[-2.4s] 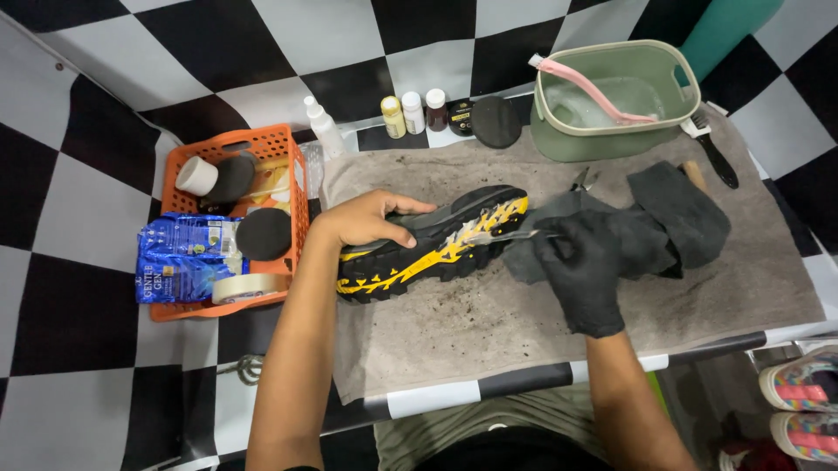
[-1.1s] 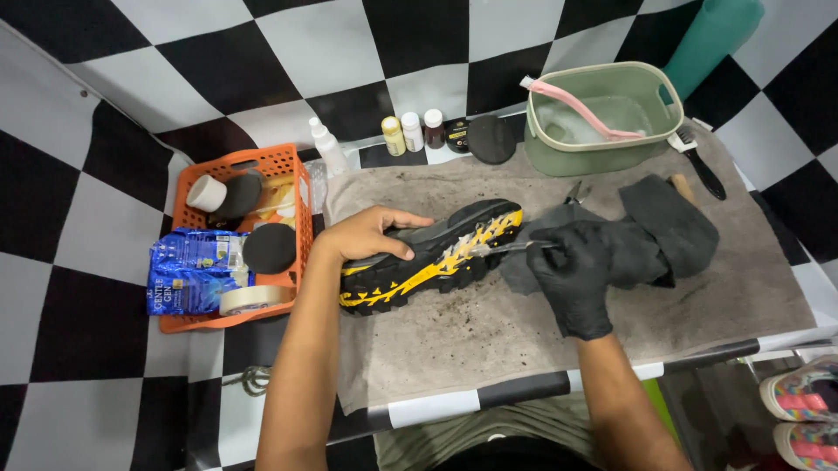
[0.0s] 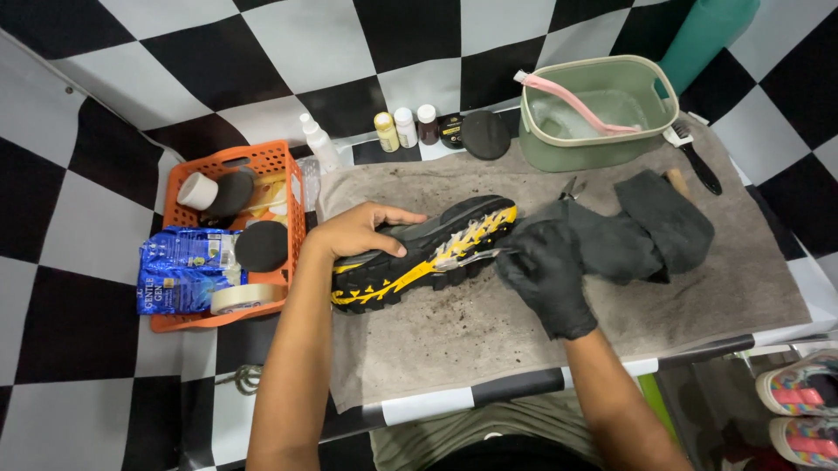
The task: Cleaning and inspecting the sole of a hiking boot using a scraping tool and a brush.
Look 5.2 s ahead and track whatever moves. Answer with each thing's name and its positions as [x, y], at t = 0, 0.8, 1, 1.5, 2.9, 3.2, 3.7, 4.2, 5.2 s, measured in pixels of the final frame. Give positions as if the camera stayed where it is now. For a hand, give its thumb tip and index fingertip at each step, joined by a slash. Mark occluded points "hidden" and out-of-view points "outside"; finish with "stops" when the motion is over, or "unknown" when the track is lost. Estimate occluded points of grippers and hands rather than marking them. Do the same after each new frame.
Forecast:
clear toothbrush: [481, 256] [528, 228] [525, 227] [516, 231] [527, 231] [527, 230] [533, 231] [533, 235] [527, 240]
right hand: [498, 257]/[503, 234] [543, 220]/[555, 219] [545, 222]/[554, 219] [537, 228]/[547, 225] [548, 229]/[557, 221] [545, 233]/[555, 226] [549, 231]/[565, 221] [550, 232]/[562, 226] [538, 241]/[552, 229]

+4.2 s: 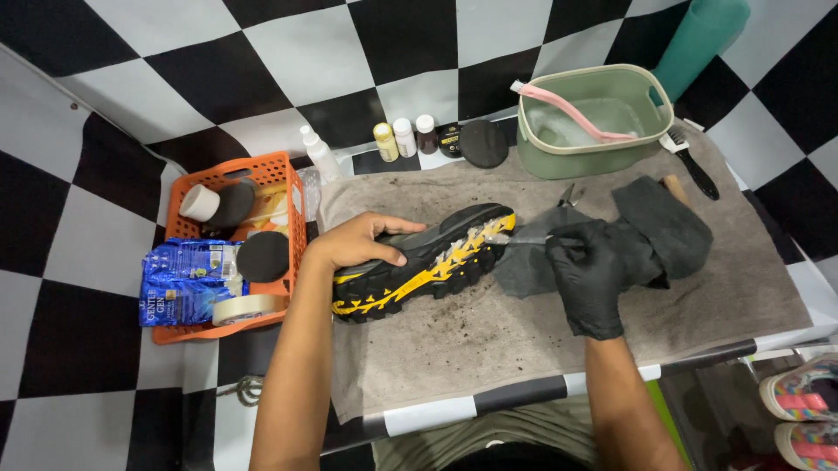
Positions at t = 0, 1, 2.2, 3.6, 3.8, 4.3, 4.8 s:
black and yellow hiking boot: [423, 263] [424, 264] [425, 265] [423, 268] [422, 262] [429, 251] [440, 262]
clear toothbrush: [533, 241] [527, 246] [609, 126] [610, 209] [608, 221] [583, 247] [509, 278]
left hand: [408, 263]/[426, 227] [409, 264]/[425, 228] [404, 251]/[424, 219] [373, 328]/[359, 270] [365, 308]/[351, 267] [415, 310]/[337, 238] [420, 332]/[382, 263]
right hand: [549, 238]/[561, 231] [538, 247]/[552, 235] [626, 118]/[627, 124] [626, 249]/[608, 241] [621, 265]/[618, 269] [607, 282]/[597, 288] [550, 293]/[547, 311]

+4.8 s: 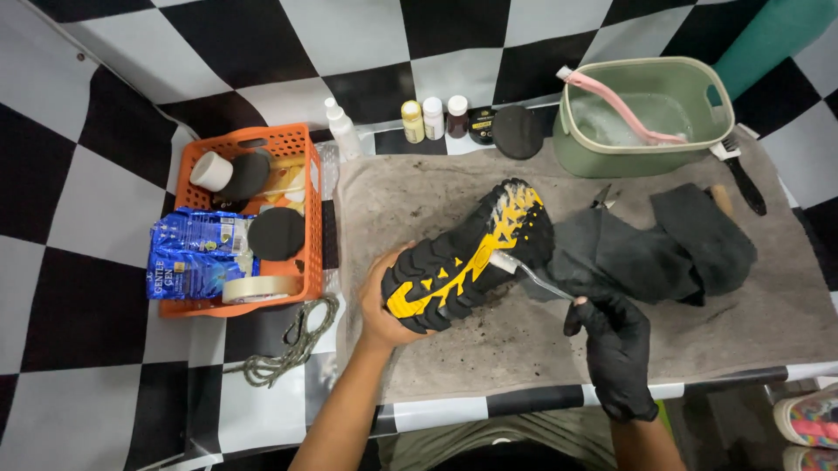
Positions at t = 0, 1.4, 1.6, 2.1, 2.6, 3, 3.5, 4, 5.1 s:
clear toothbrush: [537, 280] [450, 303] [457, 298] [532, 269] [526, 264] [514, 288] [511, 287] [525, 288] [518, 277]
left hand: [441, 329]/[405, 253] [444, 322]/[407, 252] [442, 321]/[407, 252] [444, 327]/[407, 256] [447, 318]/[404, 256] [448, 312]/[405, 257] stops
right hand: [579, 301]/[574, 318] [495, 334]/[479, 314] [507, 326]/[495, 307] [564, 300]/[561, 286] [560, 289]/[562, 280] [539, 315]/[548, 299] [542, 303]/[545, 292] [552, 307]/[553, 293] [545, 292]/[551, 279]

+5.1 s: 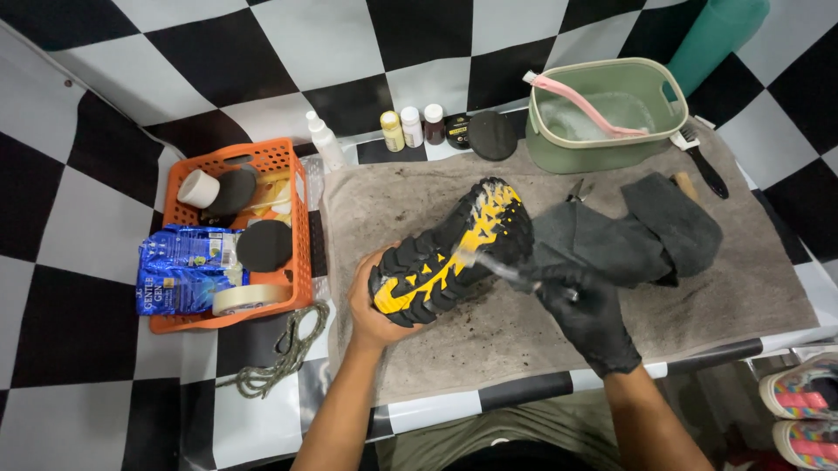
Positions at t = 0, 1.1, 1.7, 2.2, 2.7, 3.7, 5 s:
clear toothbrush: [503, 271] [545, 266] [628, 220] [643, 210] [660, 225] stops
metal scraping tool: [577, 191] [577, 191] [577, 191] [577, 191] [574, 189] [567, 185] [531, 277]
right hand: [528, 281]/[533, 268] [589, 276]/[594, 263] [629, 269]/[621, 262] [660, 238]/[645, 212] [565, 188]/[596, 212] [562, 201]/[567, 189] [512, 263]/[516, 255]

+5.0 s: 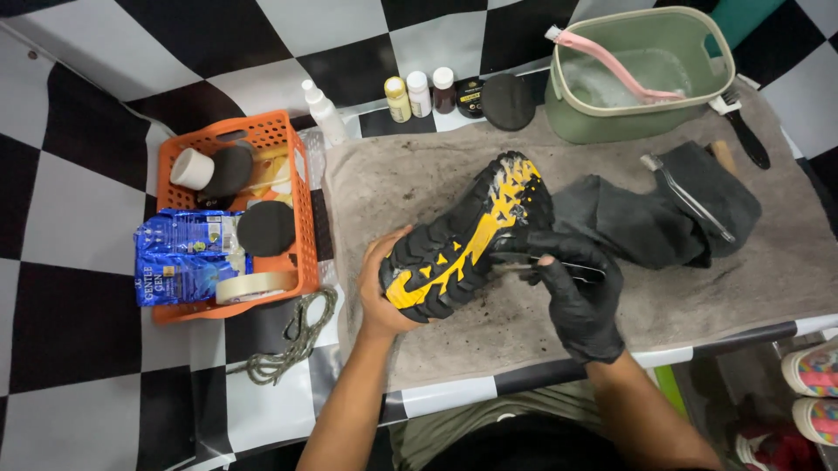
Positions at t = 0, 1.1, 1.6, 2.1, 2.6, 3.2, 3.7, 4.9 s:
metal scraping tool: [553, 268] [521, 294] [520, 292] [522, 283] [514, 278] [511, 269] [516, 283] [508, 276]
right hand: [532, 252]/[536, 244] [472, 283]/[493, 271] [476, 280]/[494, 268] [467, 267]/[490, 256] [468, 264]/[486, 253] [458, 272]/[477, 256] [464, 259]/[483, 257] [455, 266]/[477, 256]

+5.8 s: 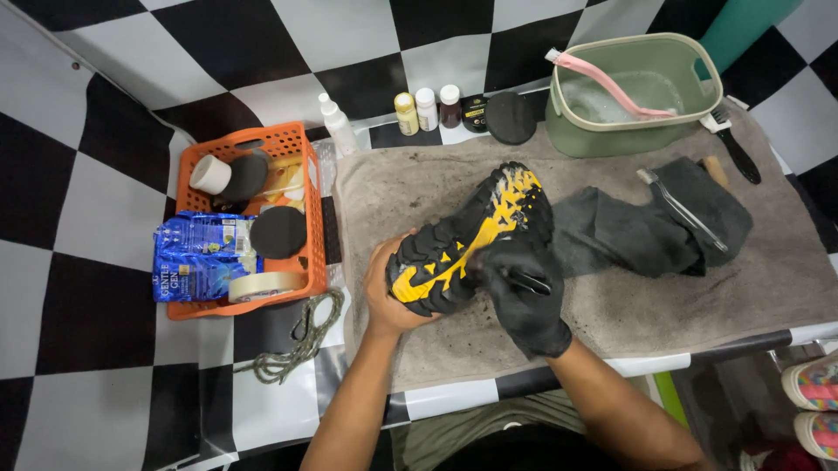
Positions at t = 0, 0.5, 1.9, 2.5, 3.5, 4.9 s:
clear toothbrush: [683, 211] [683, 211] [683, 211] [686, 211] [513, 289] [628, 98]
metal scraping tool: [517, 279] [509, 279] [607, 206] stops
left hand: [453, 299]/[406, 242] [453, 298]/[407, 240] [453, 288]/[411, 239] [446, 316]/[408, 243] [448, 313]/[409, 242] [450, 292]/[409, 245]
right hand: [480, 246]/[489, 245] [467, 264]/[481, 255] [620, 212]/[601, 174] [691, 239]/[696, 220] [535, 304]/[534, 311] [644, 102]/[643, 96]

